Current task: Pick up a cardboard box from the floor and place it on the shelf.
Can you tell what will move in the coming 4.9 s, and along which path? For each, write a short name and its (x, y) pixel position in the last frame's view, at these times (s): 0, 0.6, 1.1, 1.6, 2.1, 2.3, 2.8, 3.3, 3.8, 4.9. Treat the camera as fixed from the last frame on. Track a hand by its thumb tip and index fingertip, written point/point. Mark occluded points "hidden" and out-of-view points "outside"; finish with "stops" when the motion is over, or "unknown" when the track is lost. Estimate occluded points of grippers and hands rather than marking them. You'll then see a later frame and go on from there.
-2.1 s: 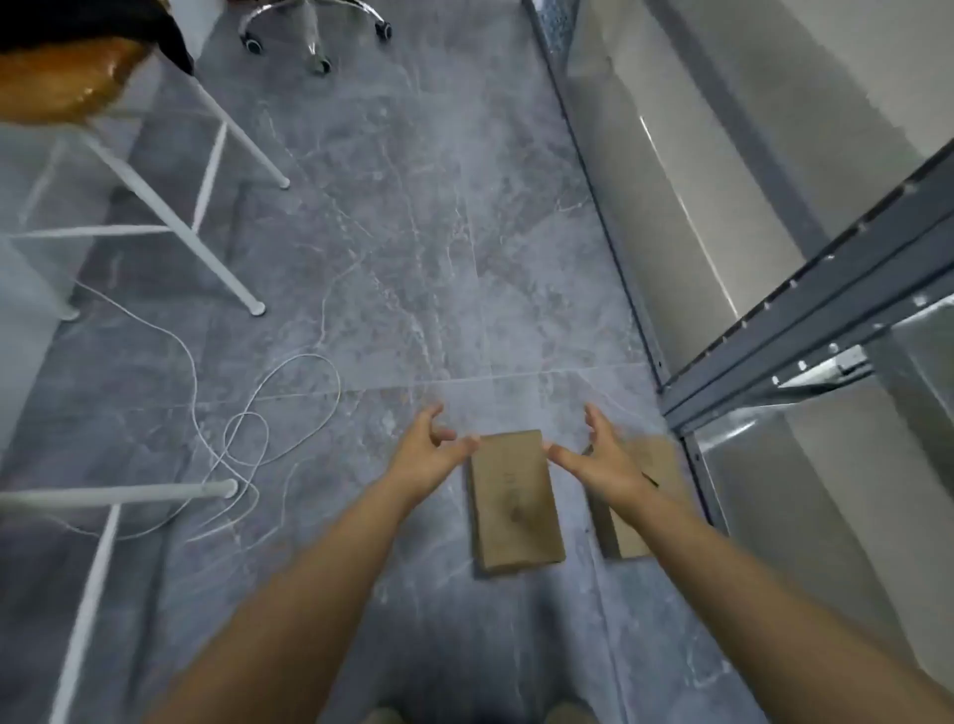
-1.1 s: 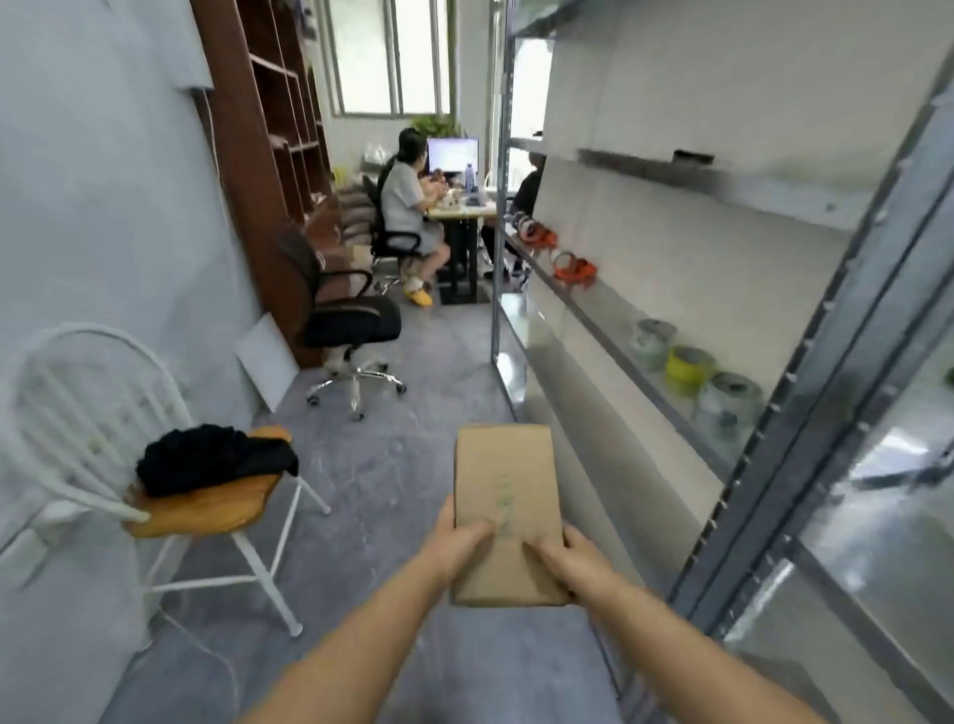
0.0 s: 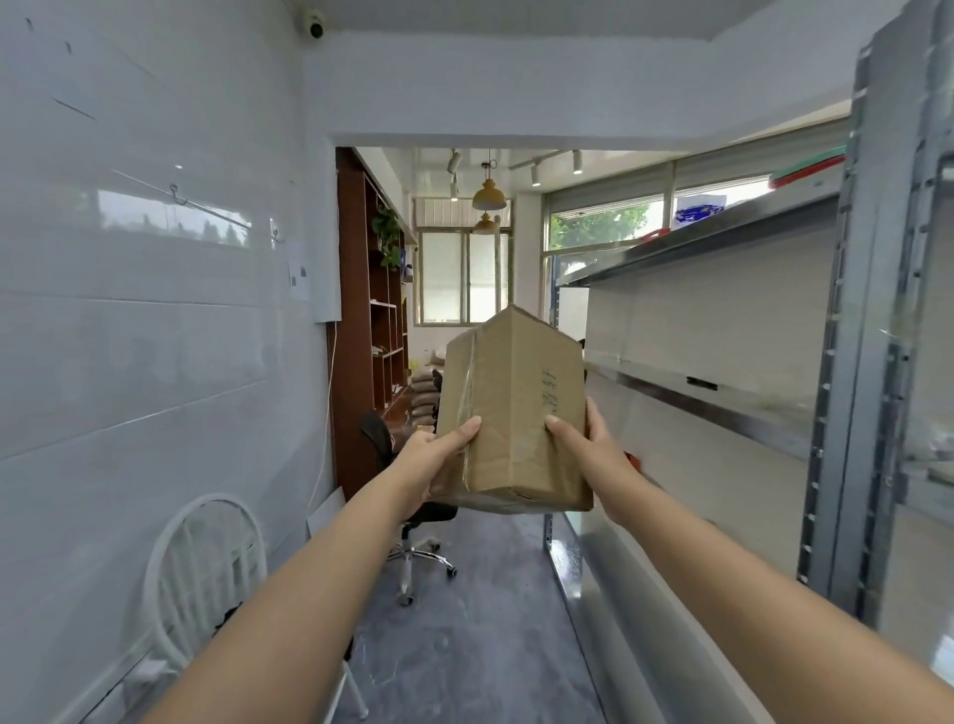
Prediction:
brown cardboard box with barcode label and pink note: (514, 413) (512, 411) (534, 416) (525, 407) (556, 446) (570, 463) (597, 463) (869, 589) hidden hidden
left hand: (485, 417)/(485, 438) (433, 412)/(454, 444) (470, 416)/(496, 428) (466, 402)/(490, 397) (498, 424)/(530, 432) (513, 441)/(549, 452) (567, 444)/(591, 463) (807, 544)/(859, 594) unknown
right hand: (545, 414)/(566, 391) (546, 403)/(548, 391) (593, 412)/(556, 423) (563, 425)/(540, 431) (606, 443)/(589, 461) (625, 453)/(590, 465) (677, 464)/(634, 480) outside/(950, 630) unknown

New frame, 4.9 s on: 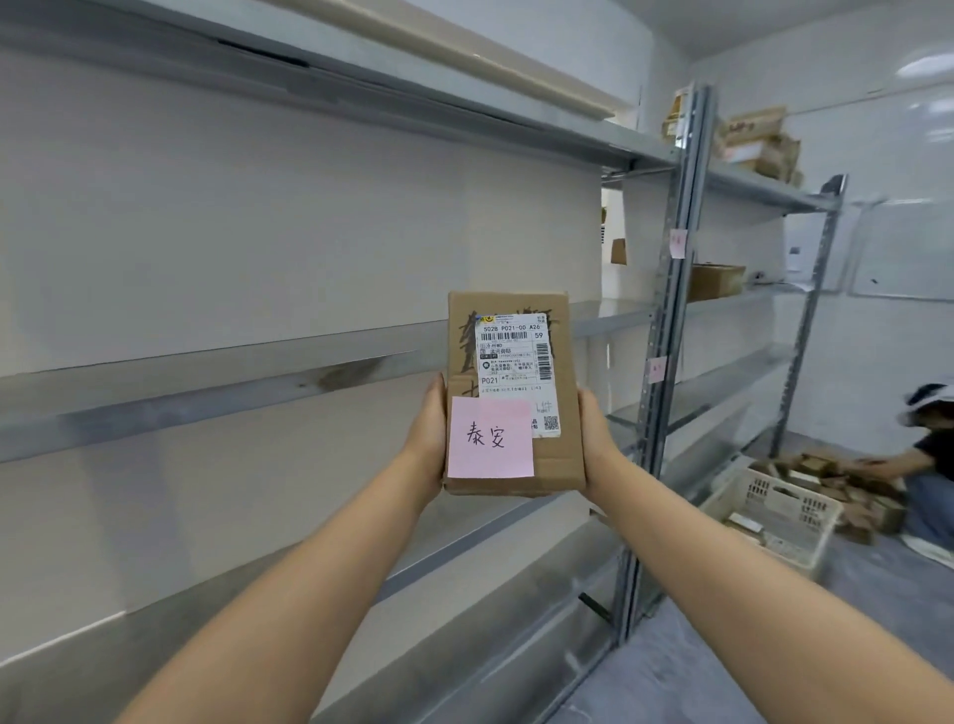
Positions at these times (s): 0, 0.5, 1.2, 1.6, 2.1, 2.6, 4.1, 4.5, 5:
brown cardboard box with barcode label and pink note: (513, 393) (616, 395) (786, 404) (812, 420) (766, 410) (698, 408) (600, 406) (600, 414) (600, 414)
left hand: (450, 377)/(498, 390) (556, 378)/(601, 396) (724, 382)/(773, 400) (769, 398)/(806, 415) (733, 397)/(764, 408) (679, 404)/(689, 409) (599, 397)/(590, 412) (599, 390)/(560, 416) (584, 411)/(585, 414)
right hand: (565, 387)/(535, 400) (672, 402)/(640, 414) (862, 433)/(837, 428) (885, 435)/(857, 434) (820, 409)/(792, 414) (734, 410)/(717, 414) (642, 404)/(625, 417) (628, 405)/(615, 412) (621, 398)/(619, 402)

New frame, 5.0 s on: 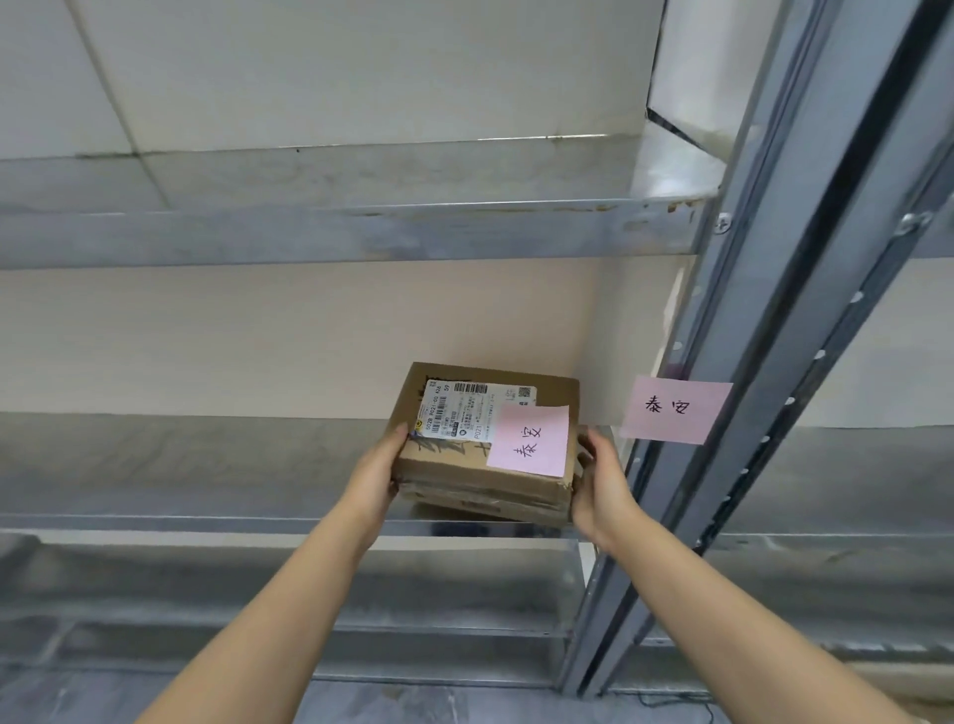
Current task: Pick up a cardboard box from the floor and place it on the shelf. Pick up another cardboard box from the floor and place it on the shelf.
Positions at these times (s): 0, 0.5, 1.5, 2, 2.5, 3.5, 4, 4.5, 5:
left hand: (409, 428)/(427, 431) (430, 440)/(437, 440) (391, 415)/(392, 415) (271, 420)/(257, 405) (4, 646)/outside outside outside outside outside
right hand: (578, 429)/(549, 439) (584, 419)/(554, 428) (588, 403)/(569, 402) (414, 394)/(429, 349) (177, 553)/(173, 499) outside outside outside outside

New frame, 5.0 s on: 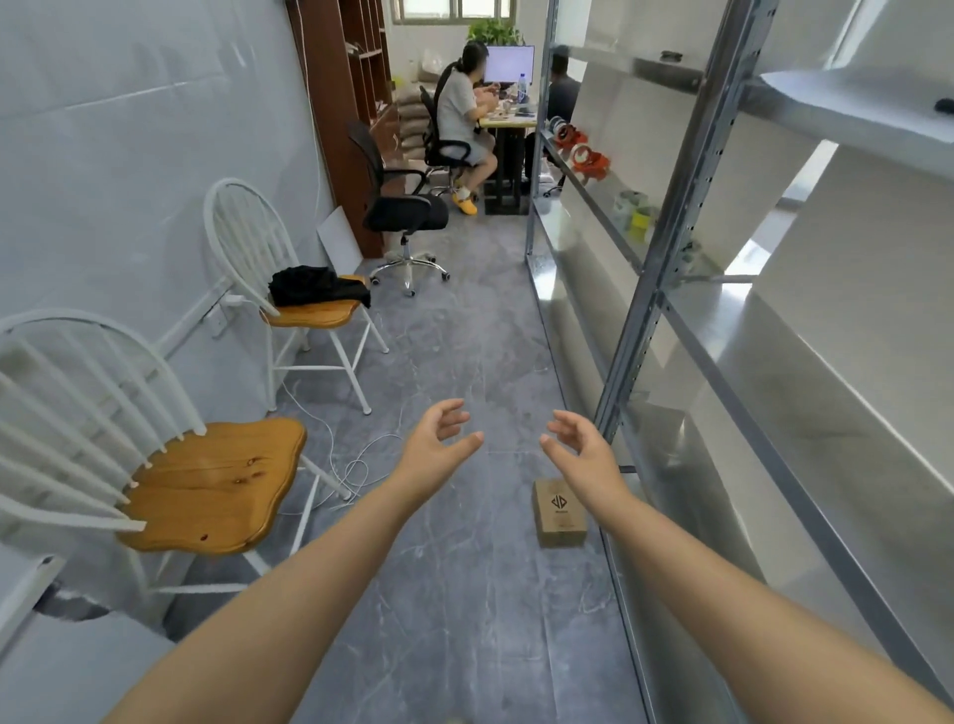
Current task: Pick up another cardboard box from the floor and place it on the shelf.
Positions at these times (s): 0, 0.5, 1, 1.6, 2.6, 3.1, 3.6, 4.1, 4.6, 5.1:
cardboard box with black diamond logo and 7786 label: (559, 511) (559, 511) (559, 511) (559, 511) (552, 499) (536, 419) (530, 316) (530, 232) (514, 224) (532, 194)
left hand: (480, 434)/(461, 403) (497, 362)/(488, 348) (524, 364)/(513, 357) (524, 449)/(517, 443) (546, 505)/(539, 501) (523, 413)/(512, 420) (494, 313)/(507, 317) (505, 223)/(498, 244) (490, 208)/(506, 211) (505, 187)/(518, 215)
right hand: (538, 435)/(551, 412) (546, 368)/(558, 357) (569, 374)/(575, 370) (560, 451)/(568, 447) (562, 512)/(569, 506) (558, 429)/(561, 419) (555, 328)/(559, 316) (556, 250)/(565, 242) (540, 218)/(551, 187) (564, 168)/(532, 179)

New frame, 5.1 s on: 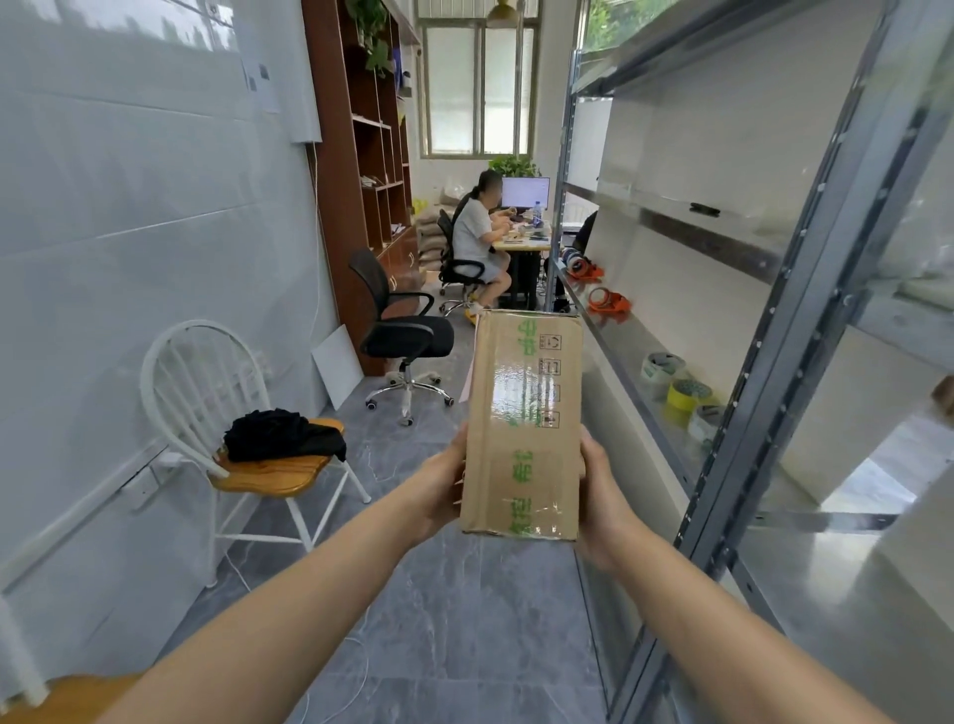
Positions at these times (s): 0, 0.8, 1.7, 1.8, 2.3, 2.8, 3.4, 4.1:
cardboard box with black diamond logo and 7786 label: (523, 424) (539, 425) (687, 507) (715, 529) outside hidden hidden hidden
left hand: (476, 426)/(499, 459) (451, 418)/(478, 441) (620, 442)/(664, 479) (643, 458)/(683, 499) (790, 580)/(850, 685) unknown
right hand: (571, 421)/(516, 432) (622, 433)/(578, 437) (787, 544)/(728, 546) (822, 579)/(757, 567) outside unknown

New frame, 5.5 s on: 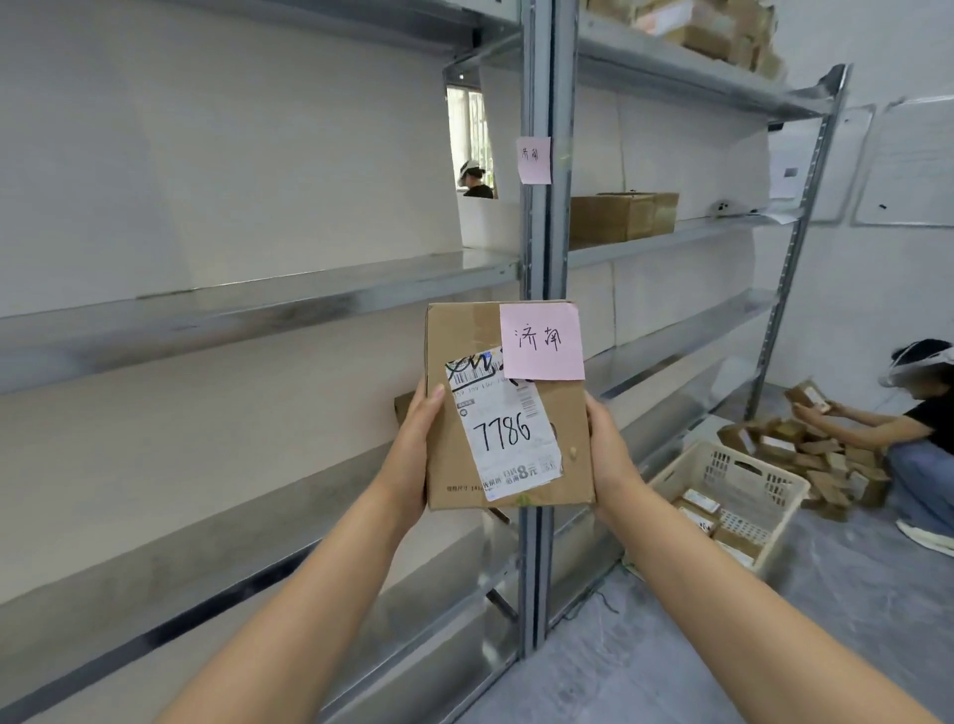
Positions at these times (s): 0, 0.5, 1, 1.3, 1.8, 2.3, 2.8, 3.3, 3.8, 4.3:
cardboard box with black diamond logo and 7786 label: (508, 405) (505, 309) (466, 193) (447, 183) (455, 186) (453, 181) (439, 200) (439, 214) (439, 235) (438, 239)
left hand: (448, 387)/(466, 379) (459, 295)/(467, 280) (424, 179)/(437, 167) (413, 169)/(415, 158) (429, 171)/(419, 160) (437, 180)/(414, 170) (397, 178)/(357, 160) (392, 200)/(408, 203) (398, 207)/(414, 210) (401, 211)/(413, 213)
right hand: (566, 391)/(531, 399) (554, 303)/(521, 313) (506, 190)/(484, 199) (484, 175)/(464, 184) (490, 176)/(473, 184) (480, 221)/(472, 201) (487, 219)/(468, 189) (480, 188)/(466, 201) (476, 207)/(458, 219) (476, 210)/(460, 222)

